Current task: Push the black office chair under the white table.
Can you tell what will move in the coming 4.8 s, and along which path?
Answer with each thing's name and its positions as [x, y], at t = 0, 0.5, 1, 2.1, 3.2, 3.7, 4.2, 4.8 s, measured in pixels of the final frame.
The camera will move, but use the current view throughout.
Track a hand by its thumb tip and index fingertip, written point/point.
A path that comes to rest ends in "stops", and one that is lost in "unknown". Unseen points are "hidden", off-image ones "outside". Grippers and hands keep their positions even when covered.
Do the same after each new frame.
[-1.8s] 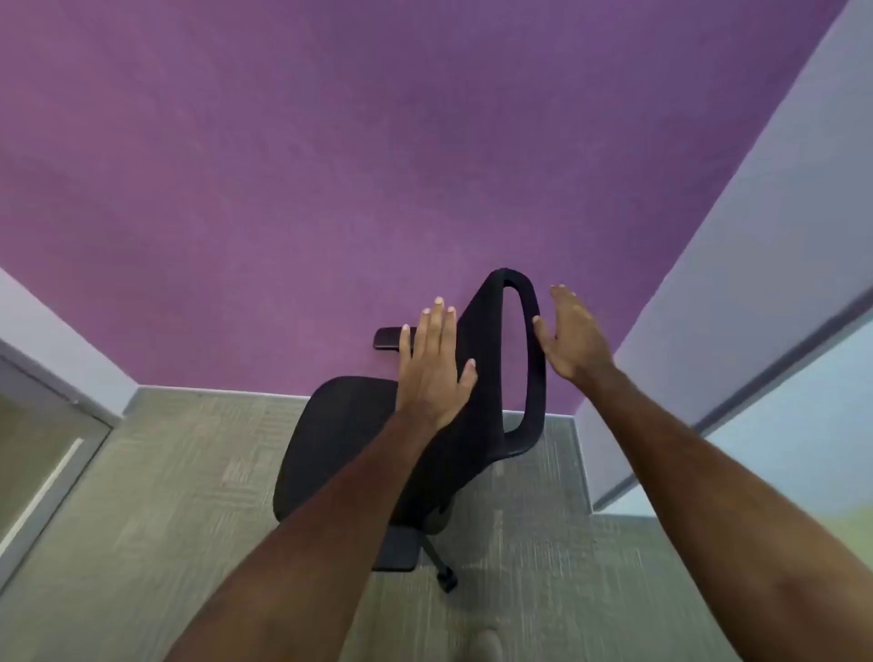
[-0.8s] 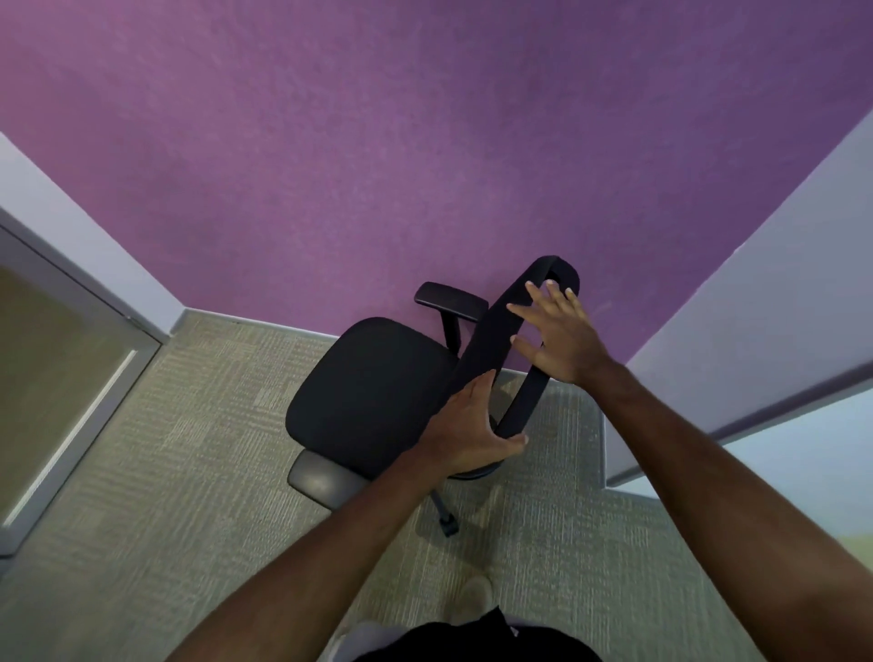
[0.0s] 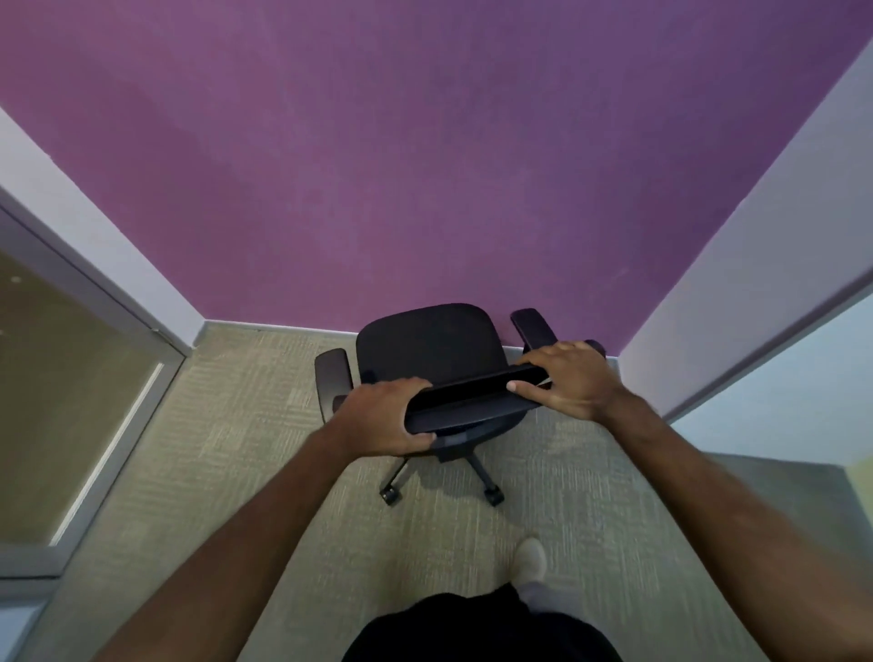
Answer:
black office chair: [447, 389] [408, 428] [424, 483] outside outside outside outside outside
left hand: [436, 436]/[435, 391] [382, 454]/[368, 393] [387, 514]/[387, 435] outside/[559, 586] [836, 578]/[872, 549] outside outside outside
right hand: [509, 383]/[519, 366] [428, 464]/[475, 415] [448, 538]/[501, 487] outside outside outside outside outside

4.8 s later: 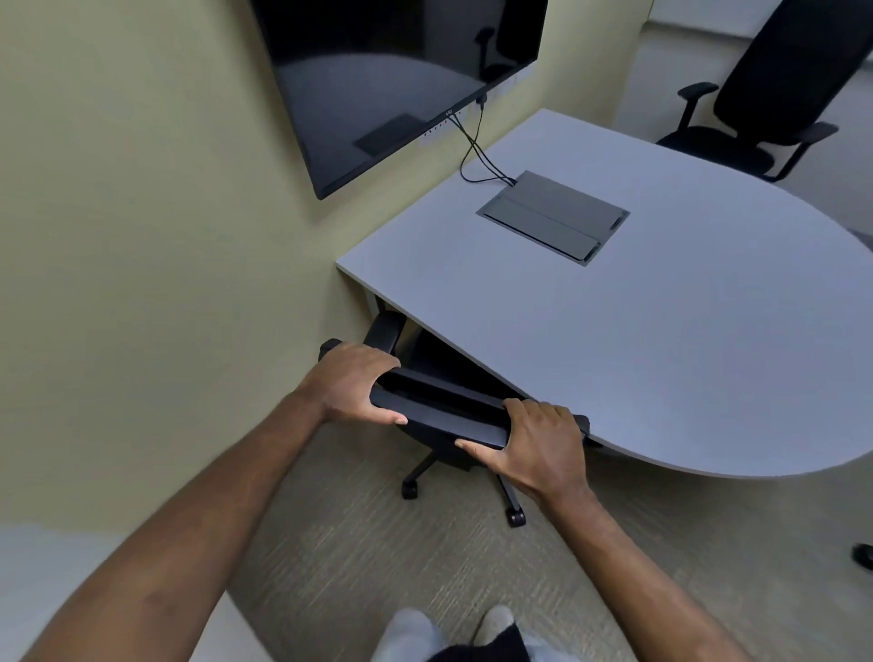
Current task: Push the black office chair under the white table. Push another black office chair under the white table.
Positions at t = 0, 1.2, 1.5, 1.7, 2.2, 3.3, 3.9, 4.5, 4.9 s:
black office chair: [443, 410] [440, 375] [441, 375] [441, 373] [440, 368] [519, 469] stops
left hand: [405, 416]/[396, 365] [360, 309]/[372, 278] [361, 309]/[372, 278] [361, 308]/[371, 279] [363, 312]/[377, 283] [695, 504]/[702, 457] outside outside outside
right hand: [461, 441]/[513, 418] [391, 333]/[447, 341] [393, 331]/[445, 340] [394, 332]/[446, 341] [394, 334]/[447, 335] [778, 620]/[825, 613] outside outside outside

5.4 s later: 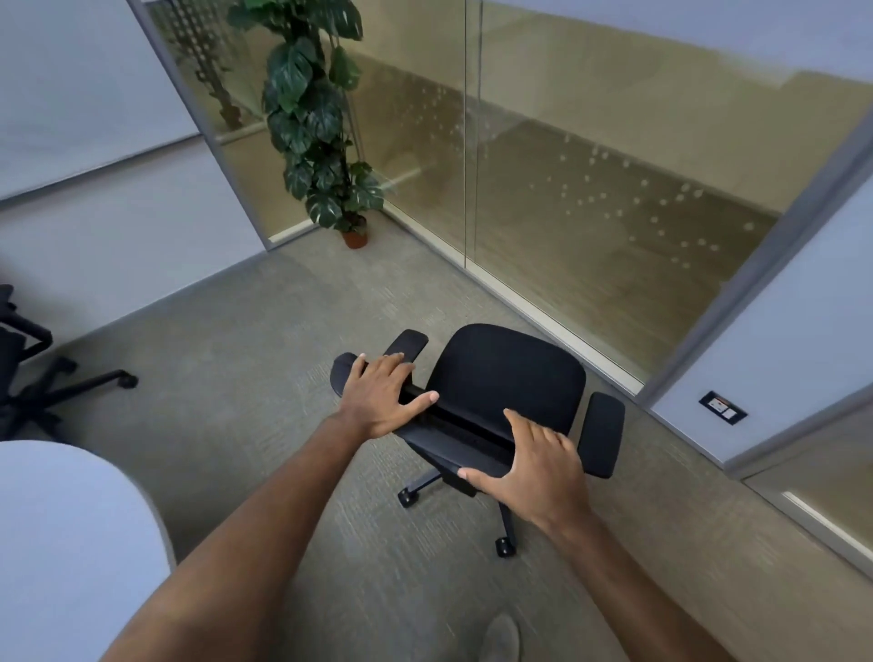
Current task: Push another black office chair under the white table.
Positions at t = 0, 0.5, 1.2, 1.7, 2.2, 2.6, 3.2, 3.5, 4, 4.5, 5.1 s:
black office chair: [477, 416] [490, 418] [477, 427] [442, 440] [399, 456] [373, 469] [349, 484] [347, 486] [330, 486] [314, 512] [307, 529]
left hand: [434, 391]/[412, 368] [445, 422]/[407, 418] [442, 488]/[398, 475] [440, 513]/[391, 506] [448, 500]/[398, 523] [434, 480]/[391, 519] [425, 422]/[394, 464] [420, 392]/[395, 440] [409, 364]/[396, 410] [387, 381]/[374, 429] [364, 416]/[345, 467]
right hand: [461, 470]/[511, 411] [494, 482]/[534, 439] [506, 518]/[532, 464] [512, 509]/[510, 448] [506, 469]/[473, 414] [480, 437]/[438, 398] [437, 369]/[394, 355] [423, 344]/[379, 342] [404, 316]/[357, 326] [381, 330]/[333, 346] [370, 358]/[318, 374]

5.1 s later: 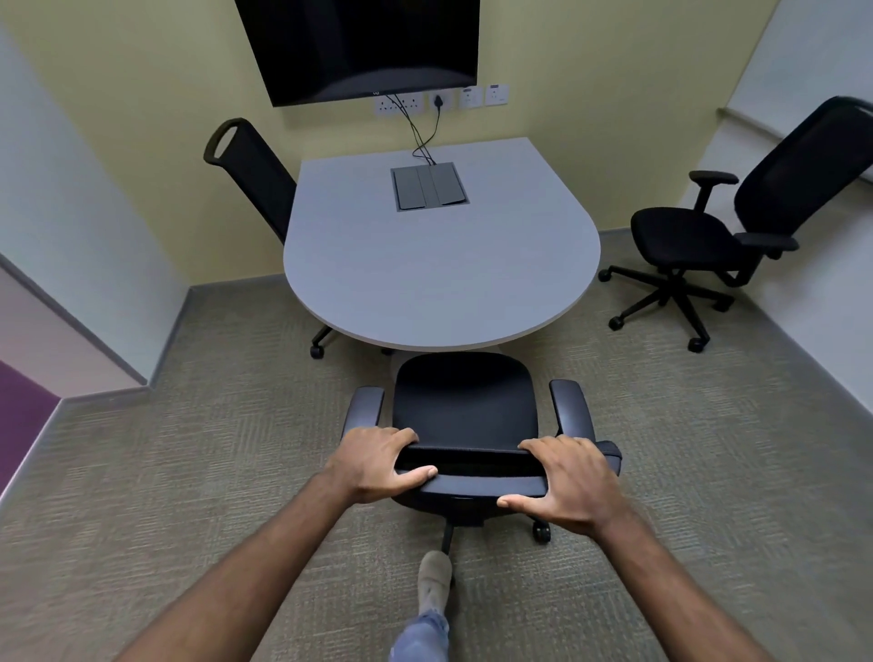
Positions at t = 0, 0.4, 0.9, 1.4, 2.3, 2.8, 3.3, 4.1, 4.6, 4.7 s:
black office chair: [468, 448] [461, 450] [452, 441] [450, 409] [434, 377] [422, 357] [419, 361] [422, 390] stops
left hand: [432, 465]/[412, 442] [427, 468]/[398, 456] [427, 462]/[393, 447] [435, 429]/[409, 402] [411, 383]/[394, 350] [395, 355]/[382, 329] [393, 359]/[379, 331] [450, 389]/[428, 351] [566, 462]/[548, 421] [584, 460]/[571, 420]
right hand: [498, 499]/[521, 447] [498, 511]/[514, 462] [500, 489]/[510, 452] [503, 433]/[511, 404] [471, 381]/[478, 354] [455, 355]/[465, 334] [451, 362]/[463, 338] [521, 415]/[529, 375] [630, 492]/[635, 460] [650, 491]/[656, 462]

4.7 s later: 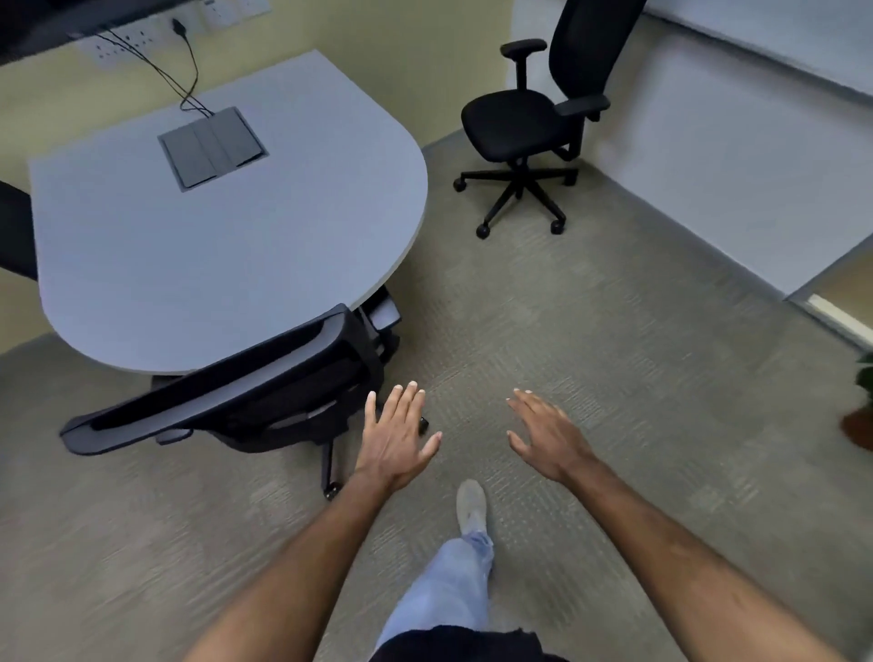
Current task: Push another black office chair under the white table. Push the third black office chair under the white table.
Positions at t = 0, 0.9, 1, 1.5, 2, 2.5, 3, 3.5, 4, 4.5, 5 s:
black office chair: [546, 106] [546, 106] [546, 106] [546, 106] [546, 106] [546, 106] [546, 95] [543, 99] [523, 106] [493, 117] [463, 133]
left hand: [437, 430]/[417, 389] [578, 229]/[560, 204] [597, 201]/[578, 176] [628, 107]/[607, 87] [638, 25]/[618, 8] outside outside outside outside outside outside
right hand: [510, 430]/[511, 395] [666, 242]/[675, 227] [680, 216]/[686, 200] [701, 115]/[706, 102] [697, 29]/[699, 17] outside outside outside outside outside outside

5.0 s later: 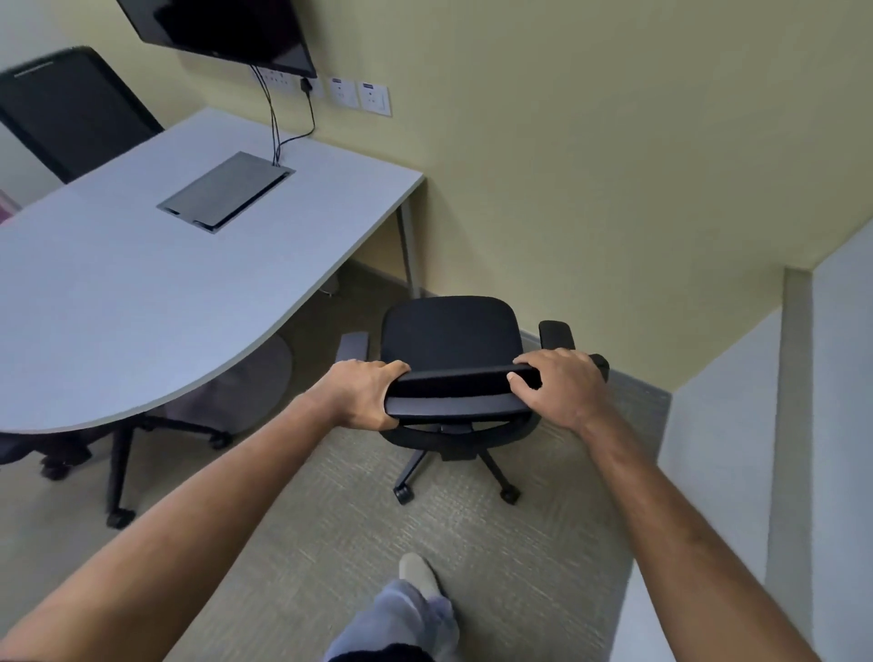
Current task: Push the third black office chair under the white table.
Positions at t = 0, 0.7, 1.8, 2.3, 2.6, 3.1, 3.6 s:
black office chair: [457, 382] [444, 351] [388, 310] [375, 306] [374, 298] stops
left hand: [399, 421]/[407, 375] [439, 340]/[400, 324] [399, 231]/[361, 231] [372, 217]/[338, 222] [363, 207]/[331, 215] [352, 195]/[323, 209] [353, 202]/[324, 212]
right hand: [514, 374]/[520, 364] [496, 272]/[504, 282] [420, 175]/[421, 189] [395, 158]/[395, 175] [385, 152]/[387, 168] [377, 148]/[380, 164] [377, 146]/[378, 164]

